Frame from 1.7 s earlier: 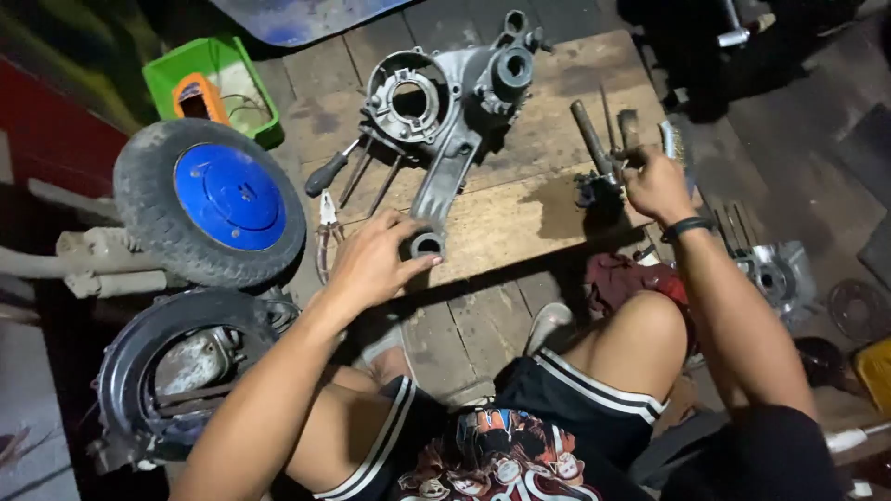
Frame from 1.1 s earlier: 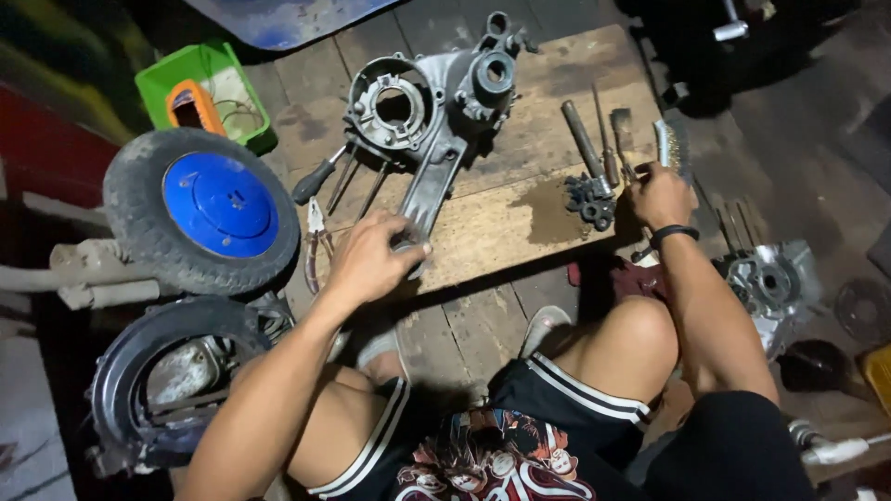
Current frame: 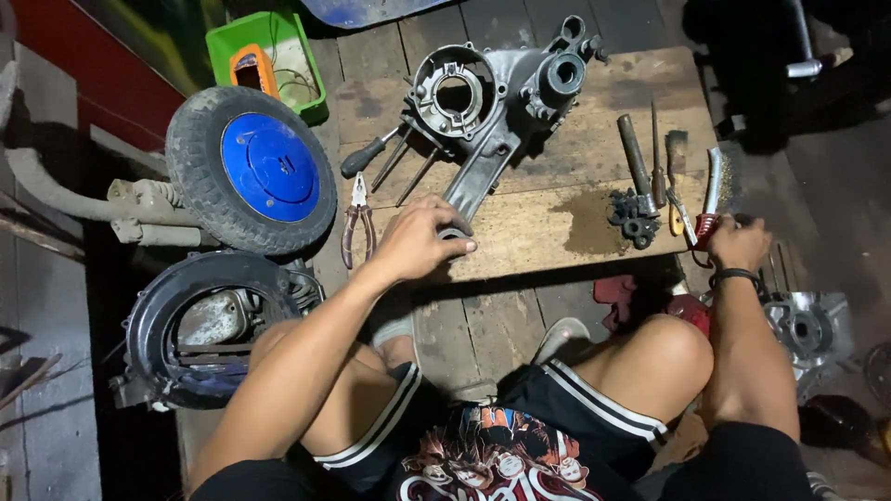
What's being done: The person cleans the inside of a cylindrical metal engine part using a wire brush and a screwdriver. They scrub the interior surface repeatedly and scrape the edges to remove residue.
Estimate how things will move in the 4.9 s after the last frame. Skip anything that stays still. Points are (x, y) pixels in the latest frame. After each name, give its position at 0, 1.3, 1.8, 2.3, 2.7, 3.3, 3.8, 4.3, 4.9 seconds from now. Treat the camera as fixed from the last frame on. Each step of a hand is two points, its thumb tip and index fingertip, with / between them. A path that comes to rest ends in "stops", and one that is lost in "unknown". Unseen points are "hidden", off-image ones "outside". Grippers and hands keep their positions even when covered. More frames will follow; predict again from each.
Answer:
wire brush with red handle: (711, 199) (711, 199) (711, 199) (711, 199) (730, 196) (747, 189) (775, 182) (485, 301) (492, 283)
left hand: (474, 247)/(470, 234) (473, 262)/(449, 196) (517, 241)/(505, 203) (568, 254)/(575, 225) (564, 251)/(571, 223) (495, 215)/(489, 185) (432, 254)/(422, 218) (439, 264)/(454, 213) (440, 264)/(452, 218)
right hand: (729, 215)/(752, 224) (725, 222)/(752, 224) (747, 220)/(750, 225) (736, 238)/(760, 240) (715, 225)/(731, 229) (733, 215)/(760, 222) (732, 193)/(751, 166) (510, 359)/(516, 330) (525, 352)/(523, 321)

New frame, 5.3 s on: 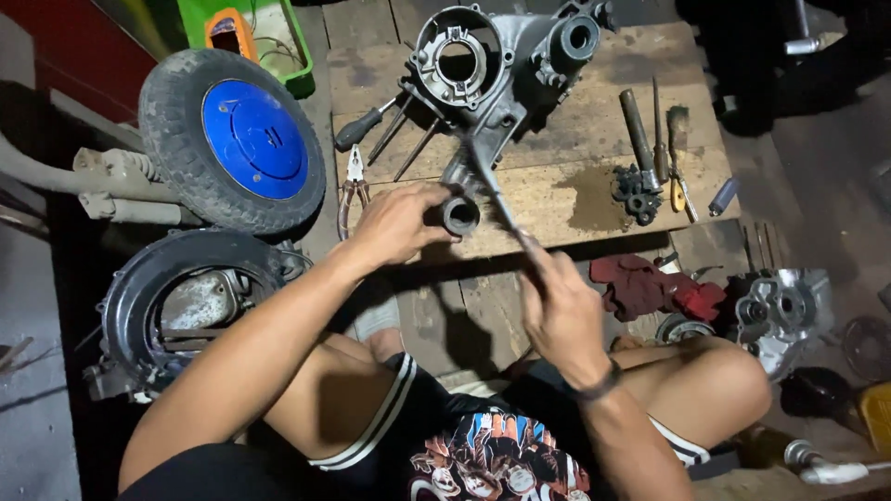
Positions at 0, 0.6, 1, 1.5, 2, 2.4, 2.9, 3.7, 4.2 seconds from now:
wire brush with red handle: (501, 205) (515, 206) (500, 169) (489, 161) (482, 193) (481, 227) (491, 247) (470, 170) (495, 257)
left hand: (450, 240)/(449, 200) (453, 242)/(450, 200) (455, 244)/(460, 197) (452, 237)/(455, 191) (454, 239)/(450, 201) (454, 245)/(441, 213) (453, 243)/(444, 211) (452, 241)/(442, 205) (462, 224)/(442, 186)
right hand: (526, 277)/(524, 246) (540, 287)/(538, 249) (519, 247)/(518, 208) (515, 239)/(508, 202) (506, 257)/(498, 221) (513, 292)/(502, 255) (520, 305)/(512, 271) (498, 247)/(494, 207) (529, 322)/(522, 283)

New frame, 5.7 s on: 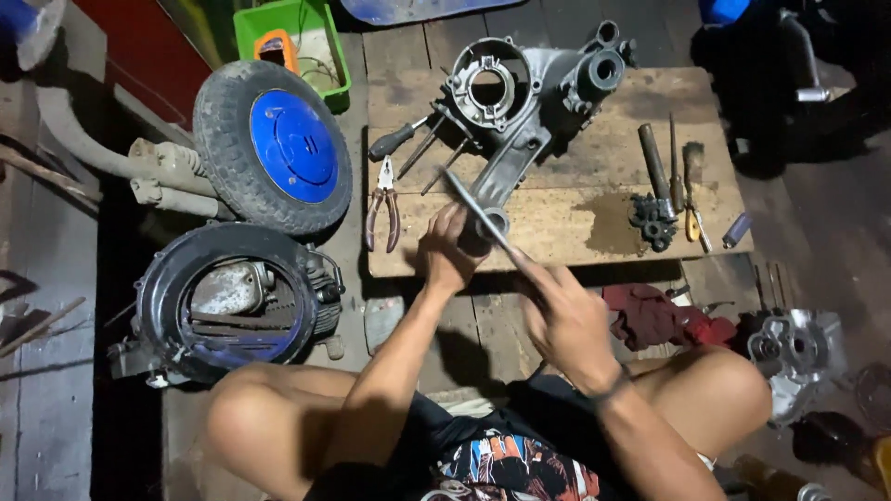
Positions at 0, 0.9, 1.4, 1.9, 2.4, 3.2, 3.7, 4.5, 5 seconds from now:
wire brush with red handle: (487, 224) (466, 224) (505, 232) (524, 247) (533, 257) (480, 198) (510, 242) (480, 202) (481, 200)
left hand: (484, 248)/(466, 206) (487, 246)/(472, 206) (472, 254)/(469, 254) (484, 240)/(471, 202) (483, 241)/(470, 204) (455, 242)/(455, 236) (477, 235)/(471, 207) (452, 246)/(452, 238) (452, 241)/(451, 236)
right hand: (527, 294)/(512, 262) (510, 282)/(491, 252) (549, 280)/(531, 254) (571, 309)/(554, 279) (571, 327)/(559, 292) (510, 256)/(497, 227) (543, 304)/(535, 274) (522, 264)/(510, 236) (520, 257)/(505, 227)

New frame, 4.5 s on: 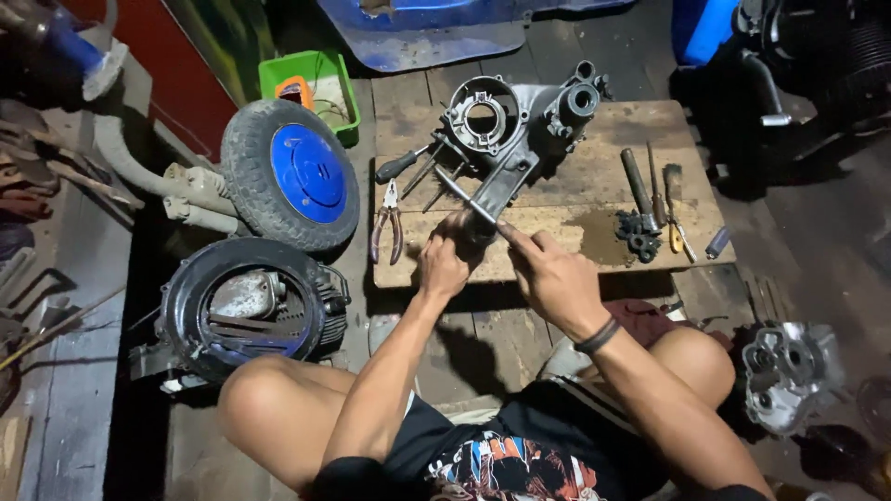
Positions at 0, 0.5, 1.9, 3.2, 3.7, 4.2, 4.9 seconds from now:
wire brush with red handle: (476, 206) (477, 203) (517, 251) (494, 242) (515, 257) (509, 240) (518, 262)
left hand: (453, 257)/(453, 250) (453, 251)/(452, 246) (477, 248)/(464, 212) (480, 250)/(466, 219) (483, 249)/(464, 211) (472, 256)/(457, 223) (487, 252)/(464, 212)
right hand: (515, 261)/(504, 236) (513, 254)/(499, 228) (544, 320)/(541, 278) (524, 300)/(511, 265) (562, 327)/(546, 284) (541, 296)/(530, 265) (570, 324)/(555, 290)

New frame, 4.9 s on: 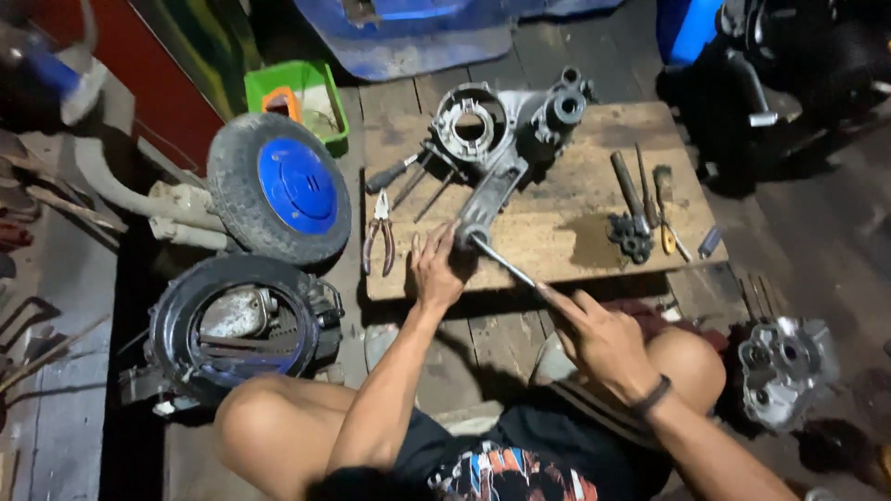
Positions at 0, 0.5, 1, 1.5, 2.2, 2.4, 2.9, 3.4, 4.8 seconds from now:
wire brush with red handle: (512, 270) (529, 265) (485, 227) (516, 247) (554, 238) (490, 250) (505, 250) (522, 250) (465, 239)
left hand: (480, 260)/(456, 221) (480, 263)/(459, 221) (479, 257)/(457, 234) (480, 256)/(461, 220) (481, 259)/(462, 221) (482, 252)/(463, 218) (484, 255)/(462, 218) (474, 254)/(465, 215) (456, 268)/(461, 250)
right hand: (567, 332)/(551, 297) (586, 314)/(567, 283) (524, 249)/(534, 227) (542, 258)/(576, 253) (589, 245)/(617, 241) (522, 257)/(549, 247) (532, 254)/(561, 248) (548, 252)/(578, 246) (493, 247)/(527, 246)

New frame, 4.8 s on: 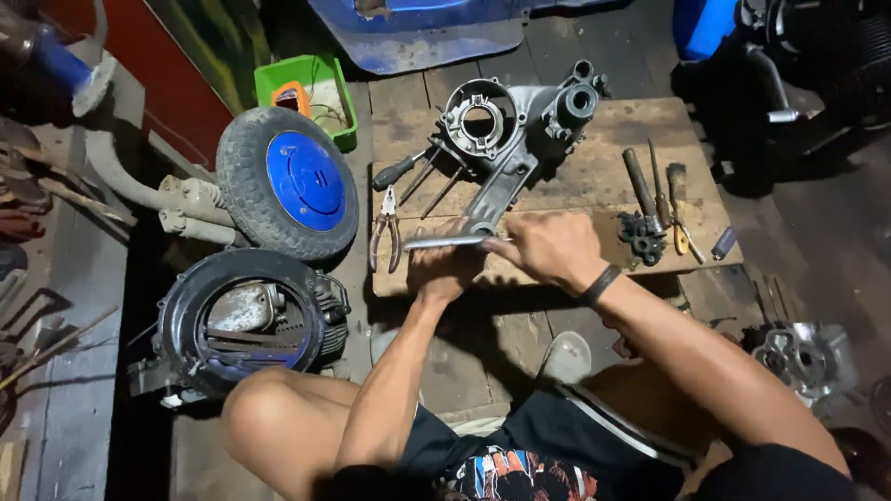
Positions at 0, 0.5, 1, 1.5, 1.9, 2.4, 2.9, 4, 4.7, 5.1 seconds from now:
wire brush with red handle: (464, 239) (464, 239) (483, 232) (485, 234) (480, 233) (516, 223) (492, 227) (480, 256) (547, 258) (511, 259)
left hand: (455, 269)/(460, 250) (473, 254)/(460, 224) (463, 255)/(472, 243) (480, 253)/(471, 226) (474, 249)/(464, 243) (480, 256)/(465, 222) (482, 253)/(458, 233) (485, 252)/(465, 217) (481, 258)/(463, 219) (481, 263)/(462, 222)
right hand: (492, 248)/(526, 246) (493, 249)/(525, 246) (512, 240)/(540, 239) (516, 241)/(546, 243) (507, 239)/(537, 240) (544, 230)/(574, 235) (525, 234)/(555, 238) (507, 261)/(542, 253) (574, 261)/(598, 253) (540, 264)/(568, 259)

